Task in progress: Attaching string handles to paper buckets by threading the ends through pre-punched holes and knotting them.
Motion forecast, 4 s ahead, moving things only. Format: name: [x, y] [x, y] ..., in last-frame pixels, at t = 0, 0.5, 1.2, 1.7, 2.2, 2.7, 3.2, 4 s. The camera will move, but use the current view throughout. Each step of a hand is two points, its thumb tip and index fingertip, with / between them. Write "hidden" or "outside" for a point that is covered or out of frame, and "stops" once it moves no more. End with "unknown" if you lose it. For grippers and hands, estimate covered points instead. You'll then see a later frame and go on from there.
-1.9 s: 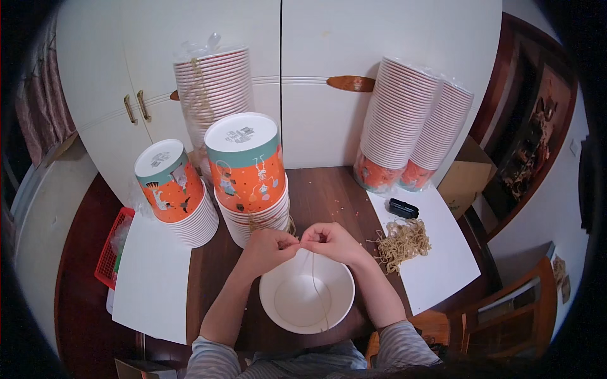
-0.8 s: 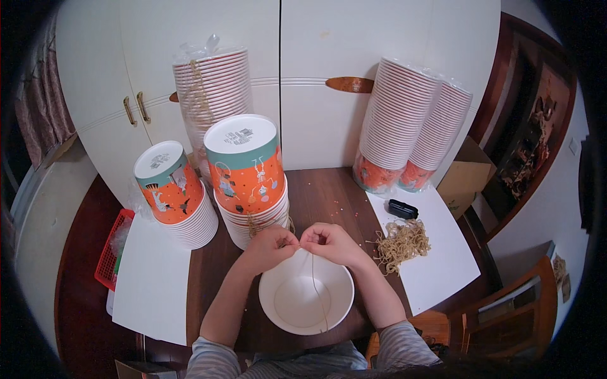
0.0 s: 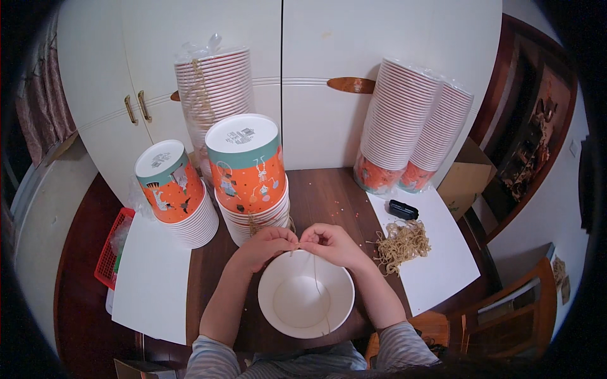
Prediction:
piece of tan twine: [318, 287] [324, 285] stops

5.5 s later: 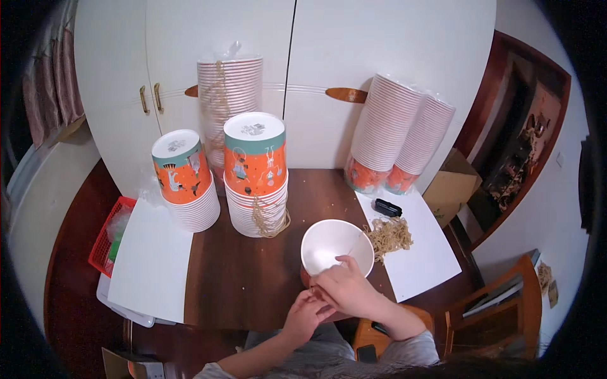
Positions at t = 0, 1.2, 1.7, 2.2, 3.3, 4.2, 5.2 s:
orange paper bucket: [335, 254] [325, 251] [324, 254] [322, 256] [321, 256] [321, 254] [316, 277]
piece of tan twine: [327, 277] [332, 292] [310, 294] [311, 296] [308, 296] [307, 298] [344, 274]
left hand: [317, 300]/[315, 289] [303, 288]/[306, 285] [301, 296]/[304, 293] [308, 299]/[306, 294] [305, 299]/[301, 295] [295, 282]/[293, 280] [279, 262]/[283, 249]
right hand: [320, 293]/[314, 284] [345, 299]/[342, 297] [312, 306]/[314, 299] [312, 305]/[313, 301] [311, 303]/[312, 300] [314, 308]/[311, 304] [356, 269]/[351, 264]

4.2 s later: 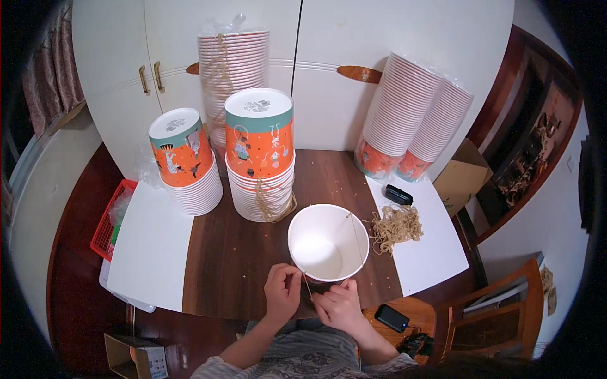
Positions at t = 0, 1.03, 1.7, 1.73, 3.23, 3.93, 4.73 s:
orange paper bucket: [328, 244] [321, 273] [251, 86] [253, 86] [261, 129] stops
piece of tan twine: [310, 292] [352, 270] [297, 122] [301, 127] [264, 182] stops
left hand: [298, 273]/[296, 271] [282, 251]/[288, 237] [211, 113]/[218, 116] [214, 111]/[220, 113] [242, 155]/[231, 134] [234, 172]/[223, 151] [183, 144]/[176, 132]
right hand: [317, 301]/[314, 296] [364, 262]/[359, 257] [301, 94]/[294, 98] [301, 95]/[294, 96] [283, 152]/[295, 137] [304, 192]/[310, 184] [310, 255]/[313, 244]

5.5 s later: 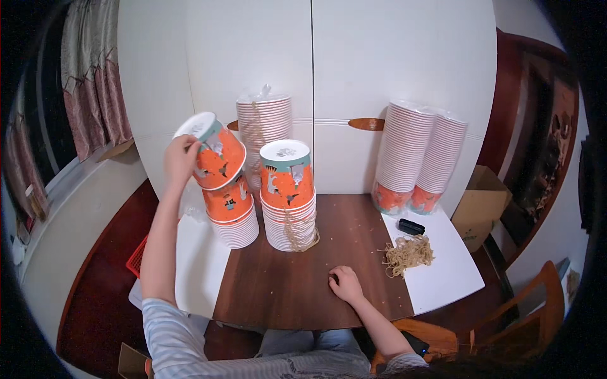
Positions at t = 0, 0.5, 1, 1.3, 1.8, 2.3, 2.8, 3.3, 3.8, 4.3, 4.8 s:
orange paper bucket: [213, 152] [281, 251] [338, 258] [347, 246] [344, 242] stops
piece of tan twine: hidden hidden hidden hidden hidden hidden [427, 210] [392, 264] [379, 281] stops
left hand: [199, 145]/[195, 142] [234, 231]/[236, 228] [304, 249]/[308, 246] [314, 268]/[316, 252] [313, 270]/[310, 251] [316, 274]/[307, 252] [314, 272]/[309, 255] [313, 274]/[310, 255] stops
right hand: [333, 278]/[334, 273] [336, 274]/[338, 265] [357, 276]/[359, 268] [366, 274]/[374, 263] [388, 269]/[388, 264] [388, 252]/[389, 252] [446, 169]/[445, 168] [354, 270]/[353, 268] [322, 268]/[323, 266] [320, 274]/[321, 271] [319, 274]/[321, 271]

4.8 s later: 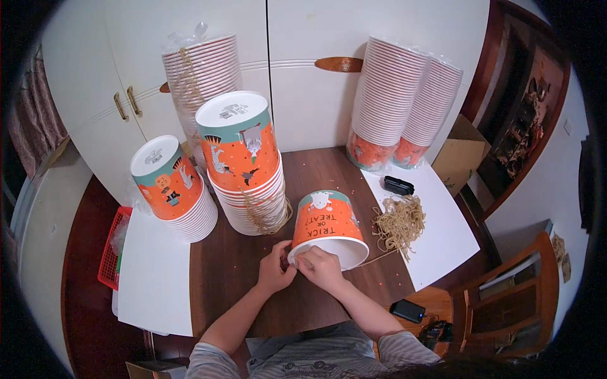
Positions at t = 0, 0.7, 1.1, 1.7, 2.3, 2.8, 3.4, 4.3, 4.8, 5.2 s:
orange paper bucket: [327, 230] [314, 223] [320, 225] [324, 224] [321, 225] [321, 225] [318, 227] [283, 251] [288, 253] [293, 252]
piece of tan twine: [372, 260] [367, 266] [378, 261] [393, 253] [379, 268] [379, 268] [380, 267] [377, 270] [355, 270] [363, 260]
left hand: [292, 263]/[288, 241] [296, 259]/[295, 247] [299, 261]/[301, 254] [319, 256]/[321, 241] [322, 263]/[322, 260] [322, 262]/[322, 260] [321, 266]/[326, 258] [308, 268]/[304, 266] [266, 232]/[267, 233] [270, 229]/[271, 231]
right hand: [299, 261]/[301, 258] [308, 284]/[307, 282] [322, 278]/[319, 271] [348, 257]/[348, 254] [333, 266]/[335, 263] [333, 264]/[336, 263] [331, 265]/[334, 263] [321, 281]/[324, 276] [384, 263]/[388, 259] [408, 245]/[413, 241]

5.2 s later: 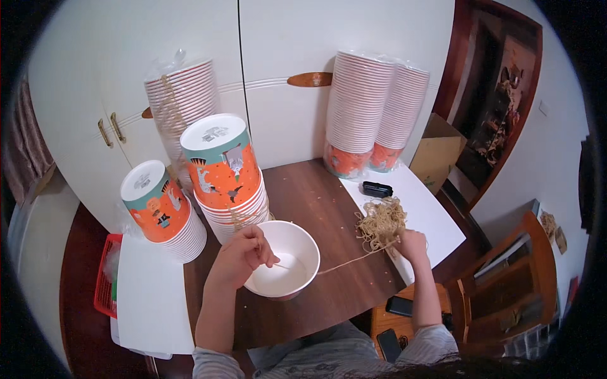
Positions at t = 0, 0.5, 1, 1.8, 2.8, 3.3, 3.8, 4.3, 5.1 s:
piece of tan twine: [349, 262] [334, 264] [322, 274] [324, 272] [309, 275] [311, 275] [316, 281] stops
left hand: [257, 241]/[259, 243] [283, 250]/[284, 249] [312, 266]/[310, 263] [316, 270]/[315, 266] [302, 265]/[300, 261] [308, 264]/[298, 255] [307, 270]/[299, 267] [300, 265]/[297, 265] [306, 268]/[302, 264]
right hand: [392, 244]/[396, 239] [321, 287]/[321, 273] [328, 282]/[329, 282] [329, 266]/[322, 263] [307, 290]/[308, 285] [308, 268]/[316, 253] [312, 264]/[320, 251] stops

